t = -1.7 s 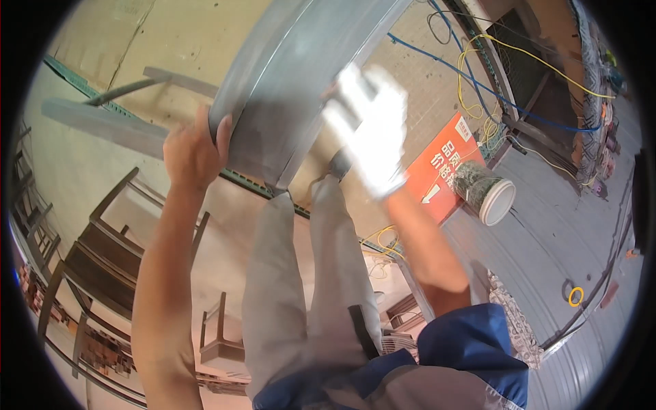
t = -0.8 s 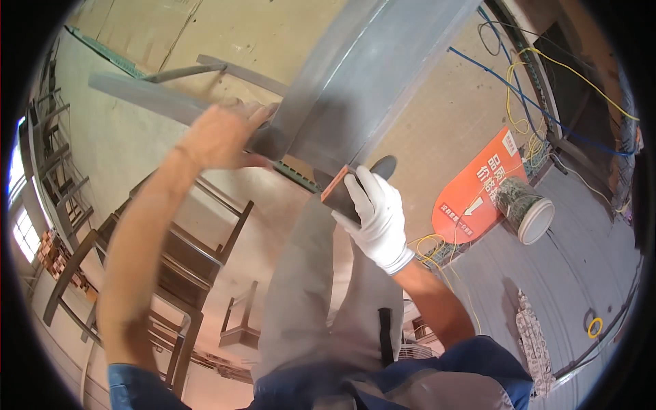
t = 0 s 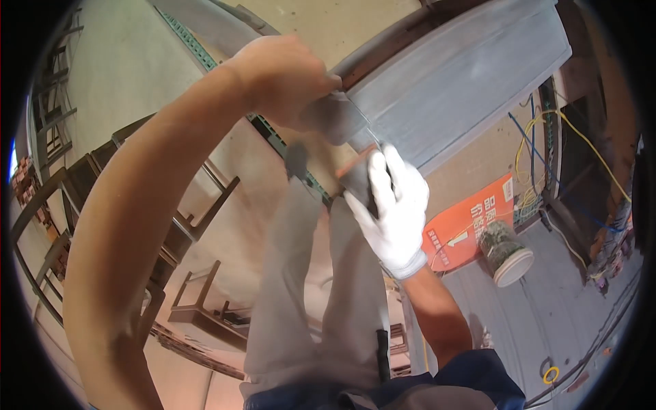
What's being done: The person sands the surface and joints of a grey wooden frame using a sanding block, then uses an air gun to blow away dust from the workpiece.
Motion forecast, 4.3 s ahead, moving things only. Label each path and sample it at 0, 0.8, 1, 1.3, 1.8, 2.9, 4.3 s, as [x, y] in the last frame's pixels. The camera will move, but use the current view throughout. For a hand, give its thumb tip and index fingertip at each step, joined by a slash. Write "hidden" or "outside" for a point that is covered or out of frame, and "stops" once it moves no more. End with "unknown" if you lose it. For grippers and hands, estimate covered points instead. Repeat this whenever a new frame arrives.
grey wooden frame: [451, 87] [480, 61] [480, 61] [467, 72] [454, 56] [451, 67] [436, 66]
sanding block with orange edge: [361, 174] [331, 173] [341, 175] [352, 169] [366, 158] [356, 153] [363, 145]
left hand: [298, 125]/[314, 87] [374, 106]/[423, 50] [412, 88]/[463, 95] [423, 107]/[469, 112] [437, 101]/[480, 112] [436, 107]/[471, 118] [447, 100]/[481, 104]
right hand: [355, 195]/[373, 152] [298, 164]/[355, 172] [313, 162]/[362, 179] [320, 156]/[370, 172] [341, 149]/[392, 170] [321, 149]/[377, 162] [324, 128]/[384, 156]

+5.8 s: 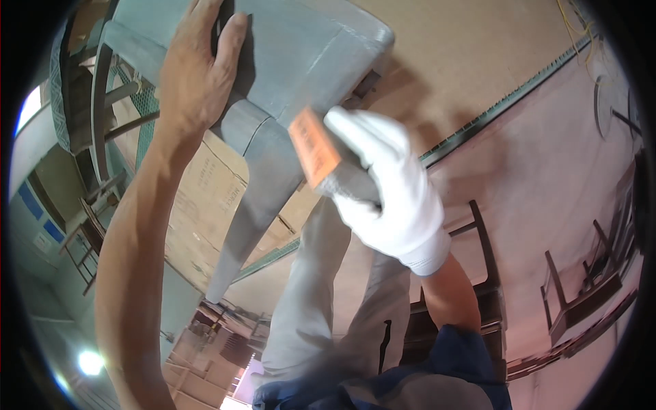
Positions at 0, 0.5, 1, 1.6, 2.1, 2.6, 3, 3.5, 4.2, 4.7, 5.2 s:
grey wooden frame: [231, 46] [237, 65] [238, 67] [232, 50] [216, 51] [221, 62] [230, 56] [226, 57] [214, 44] [227, 55] [242, 57]
sanding block with orange edge: [333, 159] [398, 87] [342, 94] [285, 189] [299, 166] [334, 113] [312, 177] [304, 186] [291, 165] [270, 215] [263, 215]
left hand: [237, 18]/outside [232, 20]/outside [226, 6]/outside [241, 18]/outside [245, 19]/outside [241, 29]/outside [239, 27]/outside [245, 25]/outside [258, 24]/outside [257, 18]/outside [247, 19]/outside
right hand: [343, 182]/[340, 114] [368, 137]/[384, 54] [345, 128]/[334, 72] [282, 215]/[268, 169] [291, 193]/[280, 135] [309, 153]/[308, 87] [299, 200]/[309, 140] [317, 217]/[303, 142] [287, 215]/[273, 138] [273, 235]/[259, 204] [255, 235]/[249, 216]

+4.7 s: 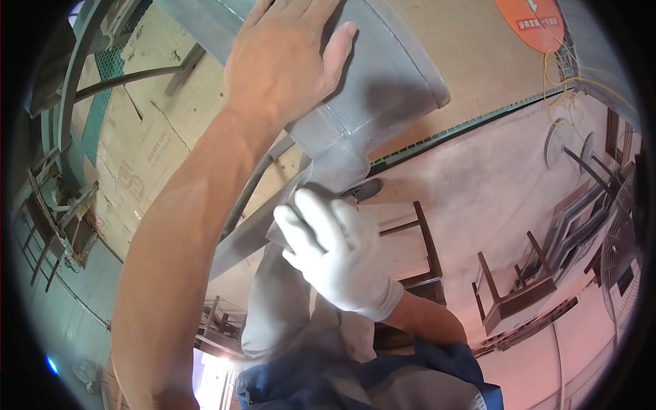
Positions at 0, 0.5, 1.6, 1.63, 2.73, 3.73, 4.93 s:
grey wooden frame: [292, 46] [304, 54] [274, 32] [278, 36] outside outside outside
sanding block with orange edge: [302, 213] [298, 213] [428, 117] [420, 127] outside hidden hidden
left hand: [344, 28]/outside [332, 22]/outside [282, 17]/outside [275, 20]/outside [255, 55]/[236, 55] outside [114, 22]/[149, 26]
right hand: [298, 231]/[298, 203] [283, 231]/[290, 214] [417, 134]/[435, 92] [412, 143]/[435, 99] [238, 2]/outside unknown

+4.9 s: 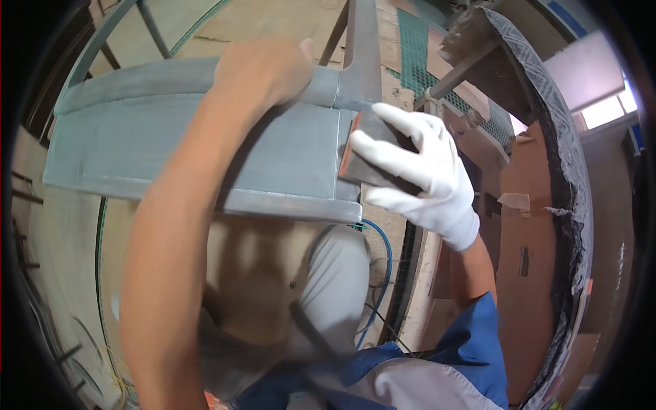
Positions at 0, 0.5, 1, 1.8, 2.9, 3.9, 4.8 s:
grey wooden frame: [195, 143] [198, 148] [224, 153] [220, 149] [202, 144] [222, 155] [214, 157]
sanding block with orange edge: [374, 154] [366, 170] [364, 159] [370, 175] [354, 164] [372, 158] [367, 160]
left hand: [307, 40]/[273, 68] [304, 46]/[270, 74] [307, 45]/[281, 51] [296, 37]/[253, 64] [283, 38]/[236, 74] [291, 50]/[249, 86] [283, 45]/[235, 85]
right hand: [384, 186]/[363, 141] [372, 207]/[354, 165] [373, 197]/[348, 159] [363, 192]/[351, 173] [343, 194]/[349, 161] [359, 190]/[367, 137] [363, 185]/[371, 143]

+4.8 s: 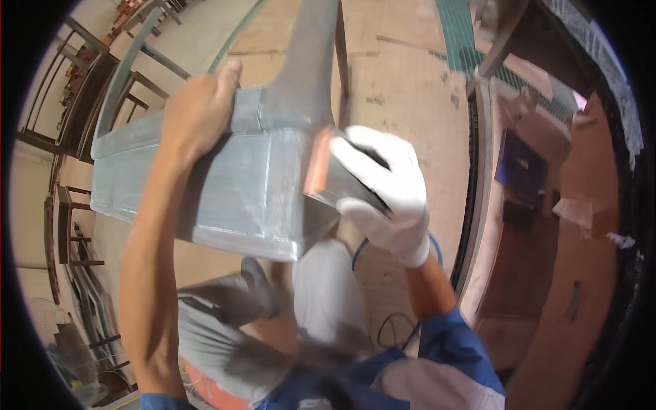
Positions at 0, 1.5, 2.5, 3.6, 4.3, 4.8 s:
grey wooden frame: [200, 179] [196, 169] [189, 185] [193, 179] [195, 182] [177, 157]
sanding block with orange edge: [340, 171] [317, 189] [273, 165] [260, 235] [314, 171] [231, 183]
left hand: [238, 63]/[217, 108] [241, 59]/[223, 101] [261, 64]/[240, 103] [261, 57]/[241, 96] [275, 60]/[255, 89] [296, 76]/[268, 111]
right hand: [338, 201]/[343, 148] [318, 242]/[312, 198] [331, 192]/[305, 133] [345, 249]/[295, 217] [354, 204]/[326, 140] [313, 307]/[331, 247]

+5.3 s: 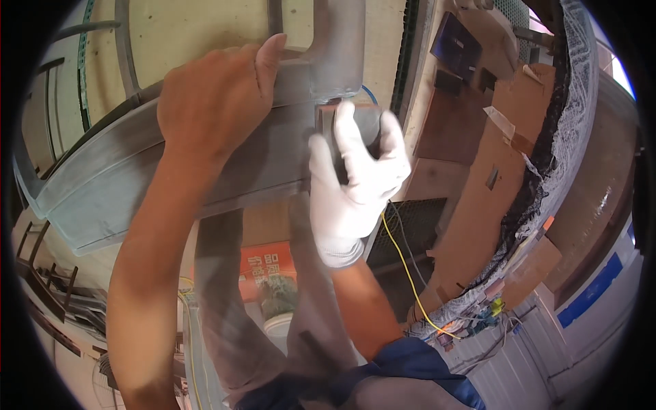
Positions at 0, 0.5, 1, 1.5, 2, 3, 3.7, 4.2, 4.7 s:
grey wooden frame: [210, 164] [202, 157] [200, 174] [200, 174] [200, 174] [168, 151] [109, 197] [129, 190] [176, 156]
sanding block with orange edge: [346, 133] [396, 108] [509, 288] [534, 310] [534, 310] hidden hidden hidden hidden
orange air gun with blue hose: [547, 223] [547, 223] [547, 223] [547, 223] [453, 335] [370, 203] [144, 227] [428, 216] [171, 239]
left hand: [276, 42]/[241, 79] [266, 44]/[240, 68] [192, 73]/[193, 29] [345, 280]/[352, 266] [493, 256]/[517, 243] [91, 235]/[73, 228] [89, 234]/[82, 210] [50, 189]/[34, 174] [49, 193]/[40, 186]
right hand: [339, 143]/[363, 110] [327, 126]/[350, 90] [438, 272]/[462, 270] [479, 321]/[488, 319] [423, 324]/[419, 325] [360, 264]/[383, 255] [117, 299]/[123, 293] [395, 256]/[387, 255] [166, 311]/[191, 301]

